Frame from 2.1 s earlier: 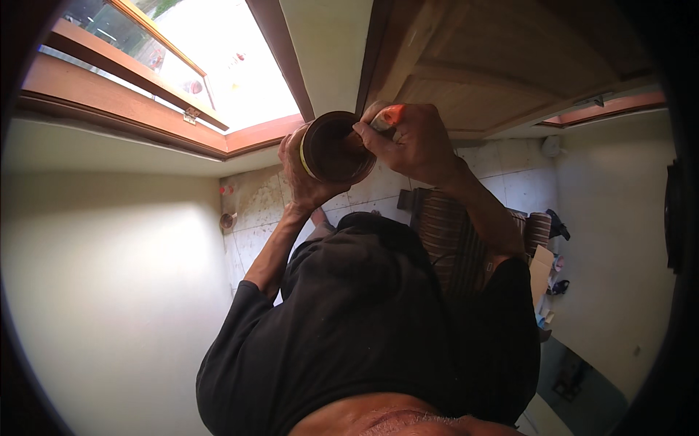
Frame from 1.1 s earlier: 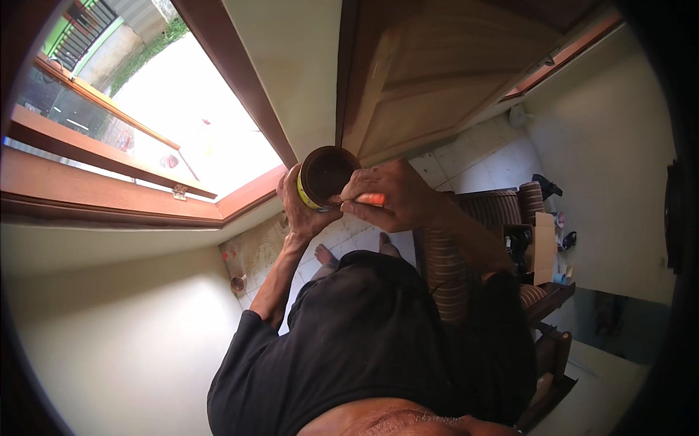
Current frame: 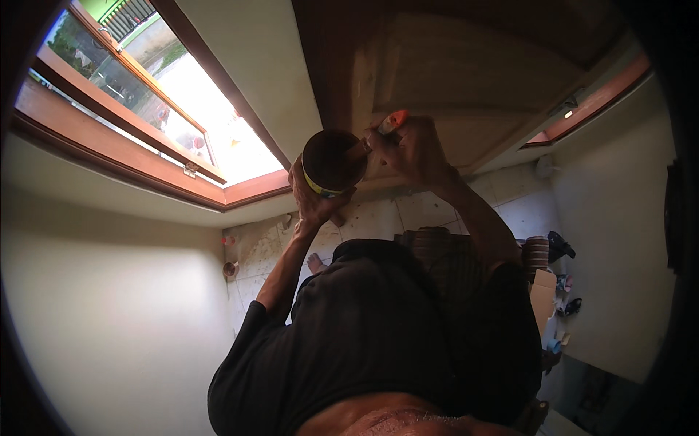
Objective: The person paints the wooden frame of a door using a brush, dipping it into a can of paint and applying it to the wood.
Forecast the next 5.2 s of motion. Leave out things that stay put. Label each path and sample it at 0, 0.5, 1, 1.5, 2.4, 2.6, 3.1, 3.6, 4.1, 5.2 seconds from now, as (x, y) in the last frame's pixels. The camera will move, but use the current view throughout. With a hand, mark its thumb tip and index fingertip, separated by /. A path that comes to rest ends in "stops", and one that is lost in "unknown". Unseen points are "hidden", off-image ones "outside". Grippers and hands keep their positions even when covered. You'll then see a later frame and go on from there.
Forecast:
yellow-labeled paint can: (333, 162) (331, 164) (330, 168) (280, 192) (257, 207) (254, 207) (250, 208) (246, 204) (246, 202) (319, 189)
paintbrush with orange-tipped handle: (377, 134) (368, 172) (395, 129) (373, 115) (374, 111) (394, 83) (372, 134) (373, 122) (394, 51) (340, 166)
left hand: (349, 189)/(305, 152) (348, 191)/(307, 154) (347, 194)/(304, 158) (306, 211)/(262, 189) (288, 223)/(245, 205) (289, 222)/(248, 204) (280, 222)/(246, 206) (280, 218)/(243, 202) (278, 219)/(230, 203) (333, 211)/(296, 175)
right hand: (368, 134)/(370, 139) (362, 171)/(362, 167) (390, 124)/(389, 122) (367, 113)/(368, 105) (367, 111)/(368, 104) (382, 70)/(383, 62) (367, 134)/(368, 128) (370, 122)/(367, 114) (375, 46)/(374, 39) (328, 172)/(336, 172)

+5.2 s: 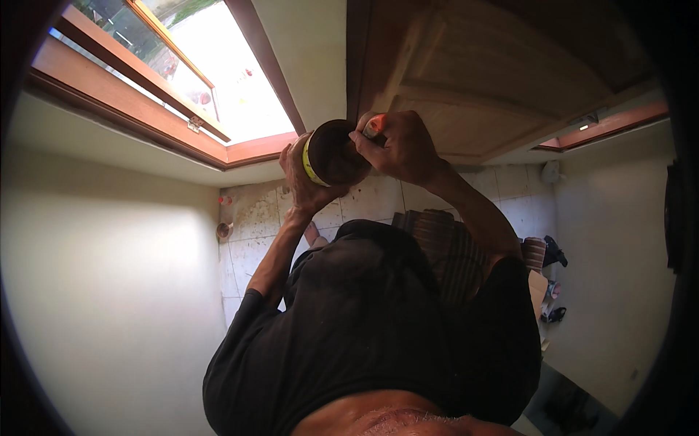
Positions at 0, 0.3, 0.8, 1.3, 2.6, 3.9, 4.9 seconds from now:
yellow-labeled paint can: (335, 154) (337, 155) (338, 151) (343, 142) (354, 142) (340, 142) (288, 163)
paintbrush with orange-tipped handle: (368, 132) (371, 129) (377, 124) (378, 157) (430, 122) (442, 96) (394, 113)
left hand: (347, 180)/(313, 136) (348, 178)/(316, 137) (352, 178)/(314, 135) (360, 171)/(325, 128) (368, 170)/(331, 128) (357, 169)/(314, 133) (318, 185)/(273, 160)
right hand: (355, 136)/(363, 137) (356, 134)/(365, 136) (365, 128)/(374, 128) (369, 159)/(374, 158) (418, 122)/(421, 121) (437, 90)/(434, 90) (393, 114)/(394, 107)

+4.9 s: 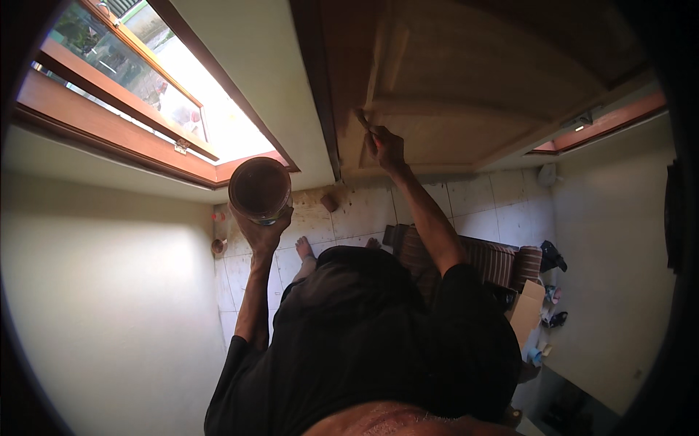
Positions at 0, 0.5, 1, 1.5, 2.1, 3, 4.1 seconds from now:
yellow-labeled paint can: (260, 190) (255, 186) (251, 186) (252, 184) (247, 189) (250, 203) (283, 198)
paintbrush with orange-tipped handle: (369, 130) (404, 67) (396, 84) (383, 112) (413, 74) (387, 116) (374, 134)
left hand: (290, 209)/(246, 187) (284, 208)/(241, 186) (283, 208)/(239, 184) (280, 202)/(251, 183) (281, 208)/(245, 185) (272, 219)/(261, 204) (300, 213)/(285, 196)
right hand: (368, 131)/(369, 123) (389, 58)/(391, 52) (384, 78)/(388, 70) (379, 107)/(379, 99) (399, 57)/(403, 46) (377, 100)/(381, 95) (368, 125)/(373, 128)

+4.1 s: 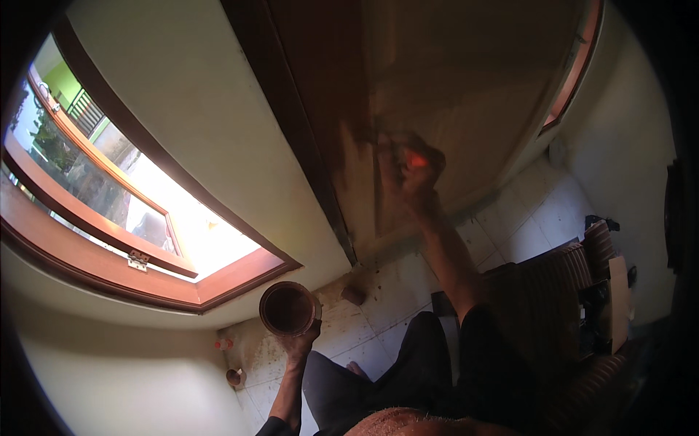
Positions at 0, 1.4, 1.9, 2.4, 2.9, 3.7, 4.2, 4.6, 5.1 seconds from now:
yellow-labeled paint can: (288, 308) (337, 297) (345, 295) (343, 278) (354, 263) (354, 266) (349, 261) (346, 264) (341, 268)
paintbrush with orange-tipped handle: (395, 149) (357, 292) (356, 290) (367, 275) (392, 239) (380, 241) (368, 262) (376, 246) (368, 249)
left hand: (319, 322)/(290, 305) (352, 311)/(322, 292) (360, 309)/(330, 290) (360, 296)/(336, 276) (373, 283)/(349, 260) (368, 287)/(341, 260) (360, 280)/(334, 259) (360, 282)/(331, 261) (357, 287)/(329, 265)
right hand: (379, 138)/(389, 141) (353, 292)/(357, 292) (353, 295)/(357, 291) (359, 286)/(367, 277) (386, 241)/(395, 240) (375, 241)/(381, 243) (363, 263)/(367, 263) (368, 247)/(372, 248) (363, 247)/(367, 248)

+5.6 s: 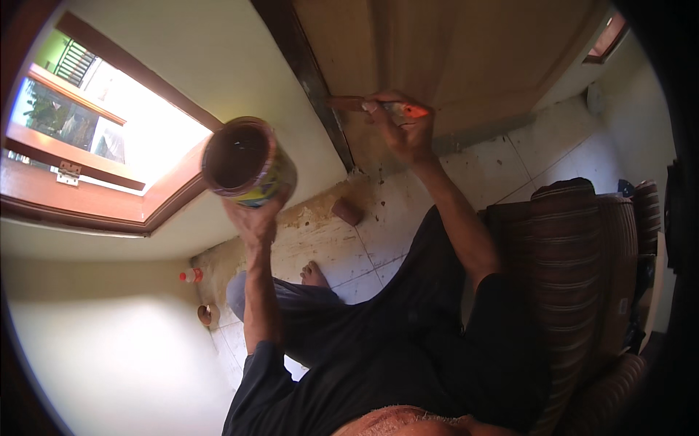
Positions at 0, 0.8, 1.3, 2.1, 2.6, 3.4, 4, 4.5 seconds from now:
yellow-labeled paint can: (248, 162) (210, 185) (204, 197) (205, 188) (213, 179) stops
paintbrush with orange-tipped handle: (380, 106) (336, 75) (348, 149) (337, 74) (353, 158) (352, 139) (354, 159) (356, 160)
left hand: (283, 192)/(252, 167) (242, 199)/(198, 187) (233, 205)/(187, 195) (238, 198)/(198, 188) (250, 195)/(207, 181) (258, 189)/(226, 175) stops
right hand: (372, 106)/(369, 101) (322, 78)/(327, 61) (345, 151)/(344, 142) (318, 74)/(326, 61) (346, 153)/(345, 145) (343, 133)/(344, 122) (349, 156)/(350, 147) (350, 158)/(350, 151)

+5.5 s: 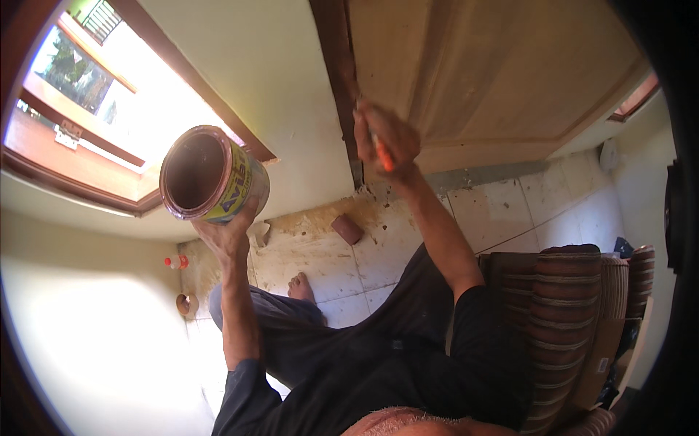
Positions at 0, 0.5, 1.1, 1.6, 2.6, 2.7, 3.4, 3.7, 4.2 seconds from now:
yellow-labeled paint can: (213, 175) (204, 185) (204, 184) (205, 182) (307, 178) (316, 179) (298, 192) (316, 182) (330, 191)
paintbrush with orange-tipped handle: (368, 122) (363, 54) (369, 155) (377, 53) (319, 140) (321, 137) (354, 125) (349, 168) (337, 184)
left hand: (254, 201)/(211, 173) (237, 201)/(191, 182) (237, 202)/(191, 185) (243, 201)/(193, 184) (330, 214)/(281, 162) (336, 213)/(287, 161) (329, 230)/(303, 191) (332, 225)/(315, 186) (335, 229)/(319, 178)
right hand: (360, 113)/(366, 108) (345, 48)/(356, 41) (364, 152)/(367, 145) (351, 34)/(363, 23) (303, 150)/(316, 145) (305, 153)/(321, 145) (339, 128)/(378, 135) (340, 175)/(373, 172) (327, 180)/(343, 185)

